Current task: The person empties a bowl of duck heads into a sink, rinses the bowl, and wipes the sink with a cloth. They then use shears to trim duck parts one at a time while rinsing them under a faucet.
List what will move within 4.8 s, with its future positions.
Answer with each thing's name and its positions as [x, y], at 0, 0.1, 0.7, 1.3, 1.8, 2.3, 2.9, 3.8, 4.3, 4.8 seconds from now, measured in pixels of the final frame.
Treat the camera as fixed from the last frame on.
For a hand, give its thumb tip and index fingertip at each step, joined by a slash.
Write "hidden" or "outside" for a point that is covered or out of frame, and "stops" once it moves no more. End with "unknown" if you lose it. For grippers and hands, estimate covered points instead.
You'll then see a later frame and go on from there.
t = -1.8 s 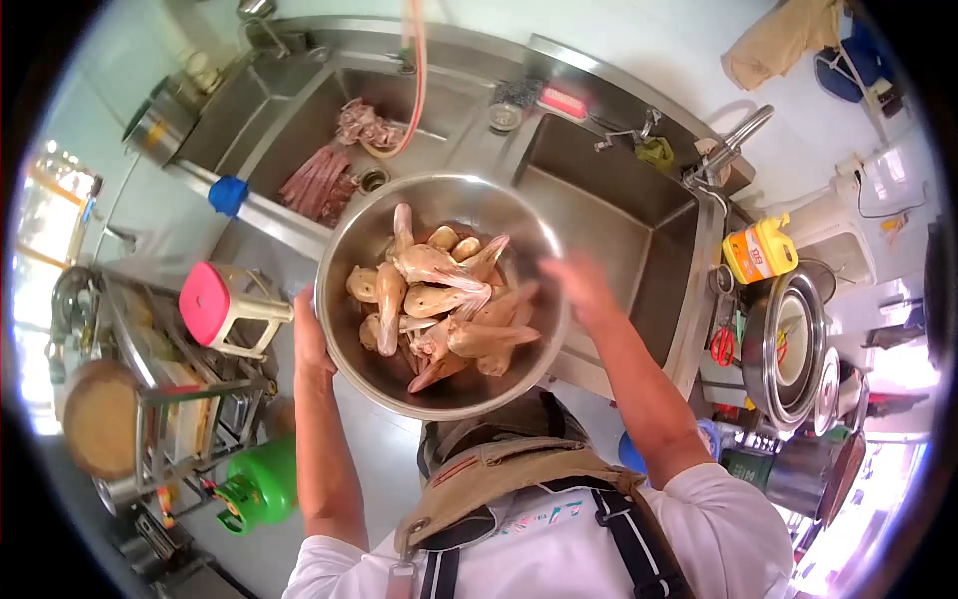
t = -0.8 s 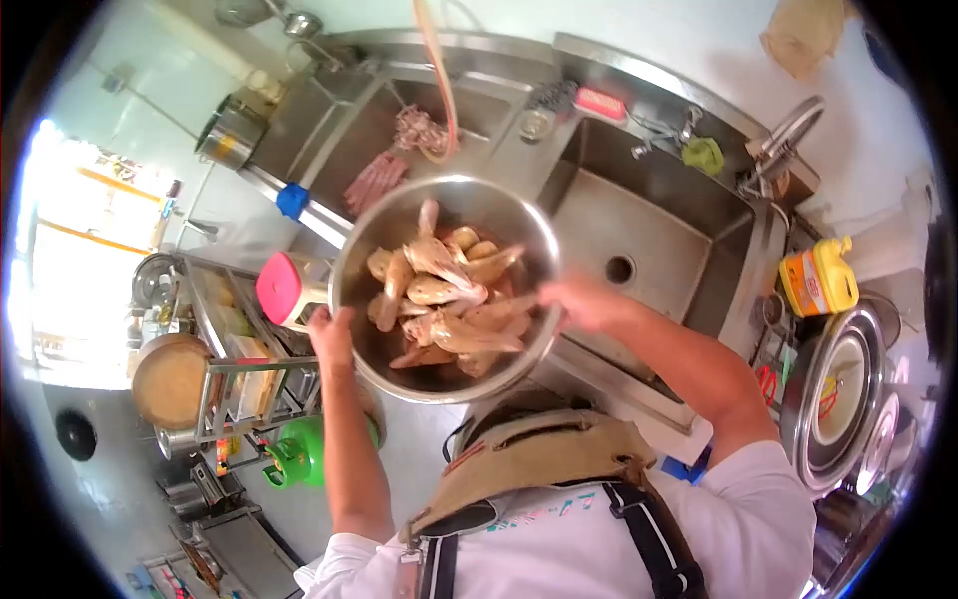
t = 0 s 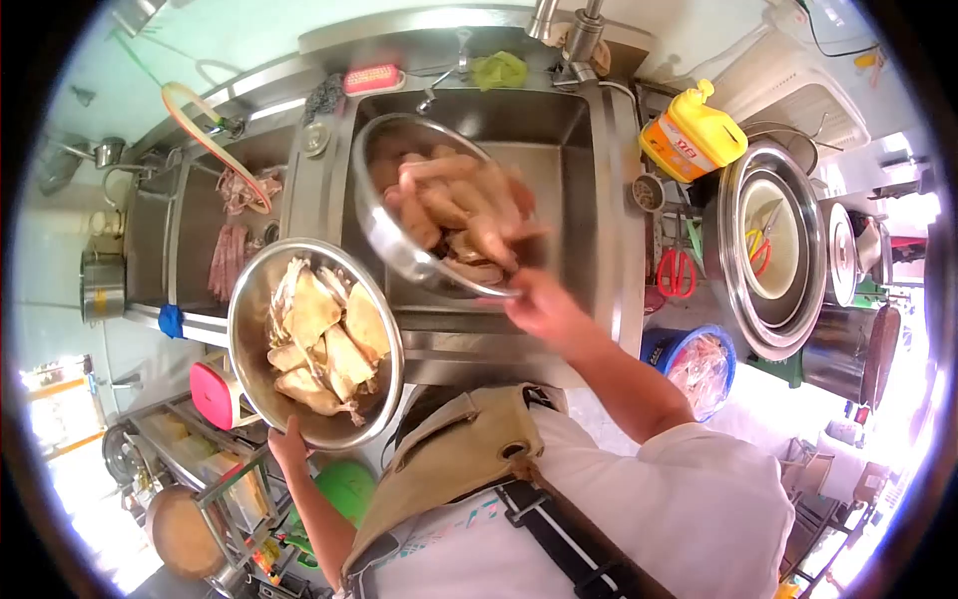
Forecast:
steel bowl: [437, 207] [452, 196] [458, 194] [464, 208] [483, 228] [560, 302] [643, 328] stops
steel bowl: [316, 344] [315, 344] [322, 337] [317, 341] [318, 350] [309, 373] [271, 412] [256, 417] [262, 410] [219, 427]
pile of duck heads: [461, 210] [490, 200] [444, 270] [444, 270] [444, 270] [444, 270] [444, 270] [444, 270] [444, 270] hidden
pile of duck legs and feet: [323, 338] [324, 336] [331, 332] [323, 336] [329, 346] [314, 373] [274, 415] [257, 422] [266, 416] [223, 426]
left hand: [294, 420]/[290, 423] [294, 419]/[286, 416] [294, 417]/[288, 419] [293, 420]/[288, 417] [292, 419]/[290, 412] [284, 409]/[280, 397] [279, 419]/[272, 406] [174, 470]/[169, 453] outside/[163, 597] [147, 576]/[132, 565]
right hand: [513, 278]/[501, 276] [500, 275]/[482, 273] [473, 282]/[429, 285] [494, 283]/[494, 288] [522, 302]/[519, 299] [555, 406]/[562, 401] [615, 402]/[611, 401] [511, 426]/[515, 420] [378, 336]/[386, 328] [225, 316]/[231, 301]

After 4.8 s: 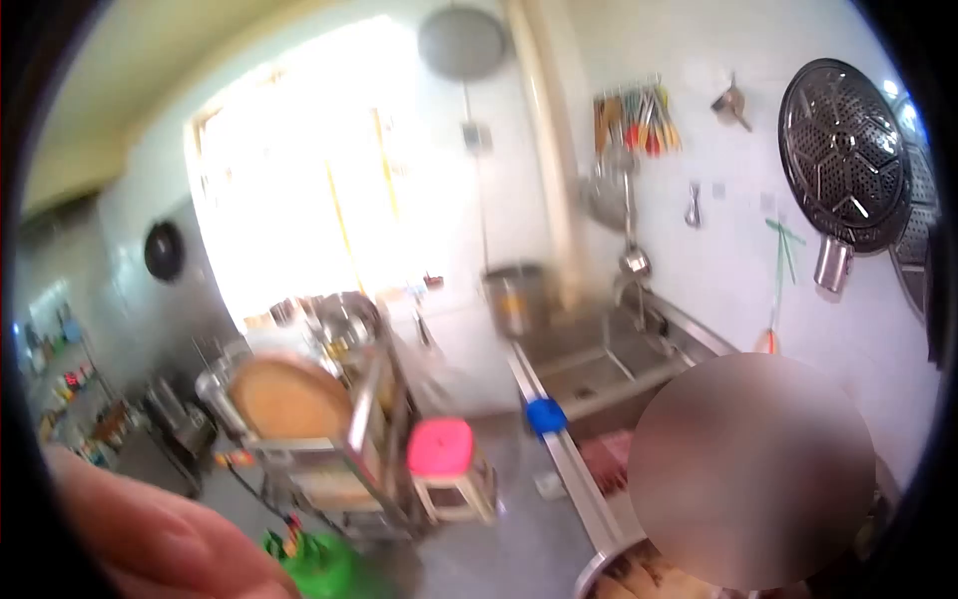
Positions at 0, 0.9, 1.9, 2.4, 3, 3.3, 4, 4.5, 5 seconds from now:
steel bowl: [636, 578] [636, 513] [582, 312] [592, 344] [596, 363] [596, 362] [597, 362] [595, 350] [574, 296]
pile of duck legs and feet: [647, 584] [637, 537] [584, 341] [591, 353] [594, 362] [595, 359] [596, 371] stops
round metal drain stopper: hidden hidden [608, 297] [608, 297] [590, 384] [590, 400] stops
left hand: [389, 504]/[406, 472] [610, 539]/[612, 539] [588, 337]/[579, 349] [606, 314]/[604, 323] [585, 374]/[582, 377] [583, 386]/[582, 381] [635, 315]/[636, 309] [628, 319]/[624, 330] [569, 367]/[571, 377]
right hand: [718, 532]/[718, 526] outside [621, 412]/[613, 417] [625, 399]/[622, 407] [623, 408]/[618, 418] [622, 403]/[619, 412] [622, 412]/[616, 421] [622, 405]/[617, 413] [618, 321]/[616, 326]

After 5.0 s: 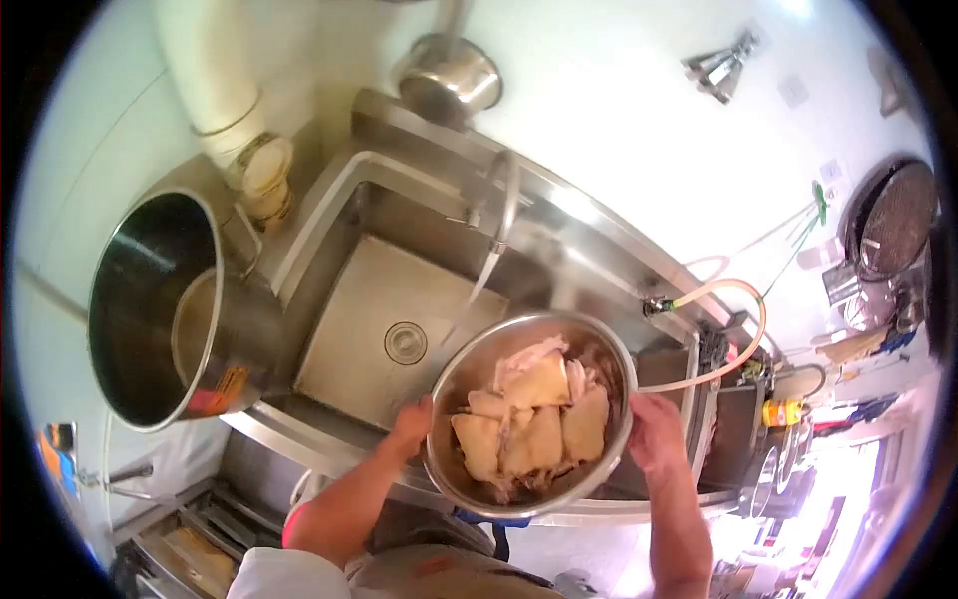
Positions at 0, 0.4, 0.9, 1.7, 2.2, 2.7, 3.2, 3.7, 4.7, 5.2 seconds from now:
steel bowl: [530, 415] [488, 396] [485, 378] [421, 346] [423, 340] [411, 318] [419, 312] [420, 323] [418, 316] [419, 327]
pile of duck legs and feet: [530, 419] [438, 370] [376, 239] stops
left hand: [430, 403]/[441, 409] [433, 419]/[440, 424] [401, 390]/[419, 395] [351, 382]/[354, 373] [362, 393]/[362, 380] [361, 364]/[360, 358] [367, 359]/[367, 354] [364, 368]/[361, 354] [372, 362]/[367, 355] [390, 377]/[390, 380]
right hand: [637, 394]/[625, 399] [542, 296]/[538, 303] [592, 298]/[582, 308] [503, 358]/[506, 347] [414, 357]/[415, 321] [417, 388]/[425, 362] [400, 415]/[393, 405] [410, 433]/[394, 420] [383, 398]/[387, 400] [442, 299]/[449, 301]

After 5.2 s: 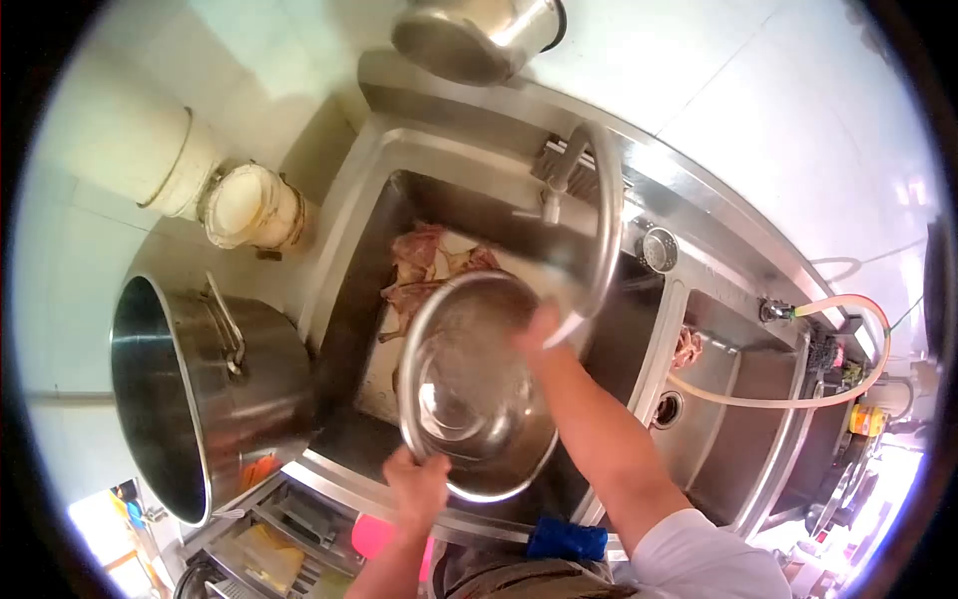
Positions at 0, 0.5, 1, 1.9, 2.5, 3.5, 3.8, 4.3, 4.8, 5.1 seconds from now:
steel bowl: [479, 385] [453, 364] [477, 344] [562, 352] [514, 386] [505, 341] [503, 324] [488, 349] [469, 354] [476, 378]
left hand: [439, 456]/[440, 459] [394, 427]/[393, 429] [389, 424]/[387, 410] [557, 459]/[560, 440] [437, 310]/[435, 308] [435, 404]/[439, 387] [444, 411]/[437, 426] [404, 407]/[399, 386] [390, 425]/[382, 400] [393, 441]/[392, 422]
right hand: [516, 318]/[527, 313] [459, 467]/[455, 450] [551, 418]/[551, 406] [643, 410]/[641, 393] [615, 426]/[614, 412] [473, 379]/[473, 378] [412, 437]/[410, 416] [395, 414]/[382, 379] [465, 421]/[462, 412] [461, 319]/[461, 311]

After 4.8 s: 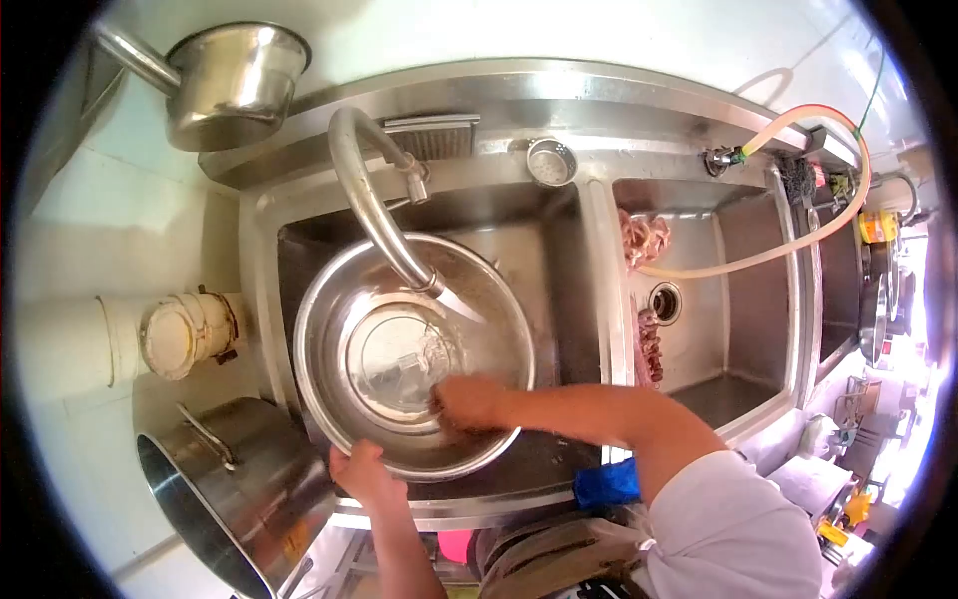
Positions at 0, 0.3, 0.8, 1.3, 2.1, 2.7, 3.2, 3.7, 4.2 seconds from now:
steel bowl: [415, 356] [427, 377] [413, 375] [445, 361] [404, 372] [423, 395] [481, 392] [460, 397] [438, 354]
left hand: [375, 452]/[360, 433] [381, 465]/[372, 449] [371, 464]/[365, 452] [419, 444]/[416, 450] [357, 457]/[356, 446] [364, 481]/[359, 467] [392, 426]/[388, 425] [432, 433]/[430, 449] [381, 343]/[397, 341]
right hand: [442, 417]/[440, 408] [401, 325]/[398, 317] [378, 316]/[378, 316] [417, 234]/[413, 241] [448, 369]/[446, 358] [521, 377]/[519, 370] [582, 410]/[579, 387] [455, 317]/[451, 299] [431, 389]/[406, 350]

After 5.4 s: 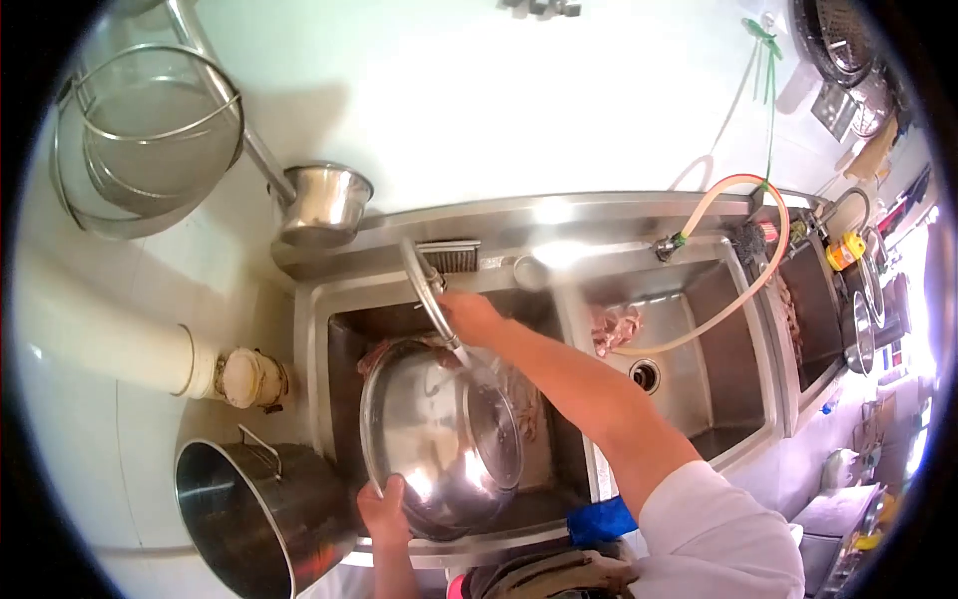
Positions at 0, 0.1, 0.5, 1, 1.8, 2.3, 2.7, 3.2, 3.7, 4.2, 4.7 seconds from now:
steel bowl: [442, 437] [432, 441] [396, 462] [400, 462] hidden hidden hidden [900, 355] [904, 392] [887, 393] [880, 386]
steel gooseneck faucet: [419, 285] [419, 283] [453, 279] [426, 288] [426, 288] [426, 288] hidden hidden hidden hidden hidden
left hand: [396, 479]/[399, 482] [393, 487]/[397, 488] [370, 514]/[370, 505] [367, 504]/[363, 495] unknown
right hand: [444, 319]/[440, 301] [428, 321]/[420, 299] [410, 296]/[419, 303] [463, 309]/[461, 295] unknown

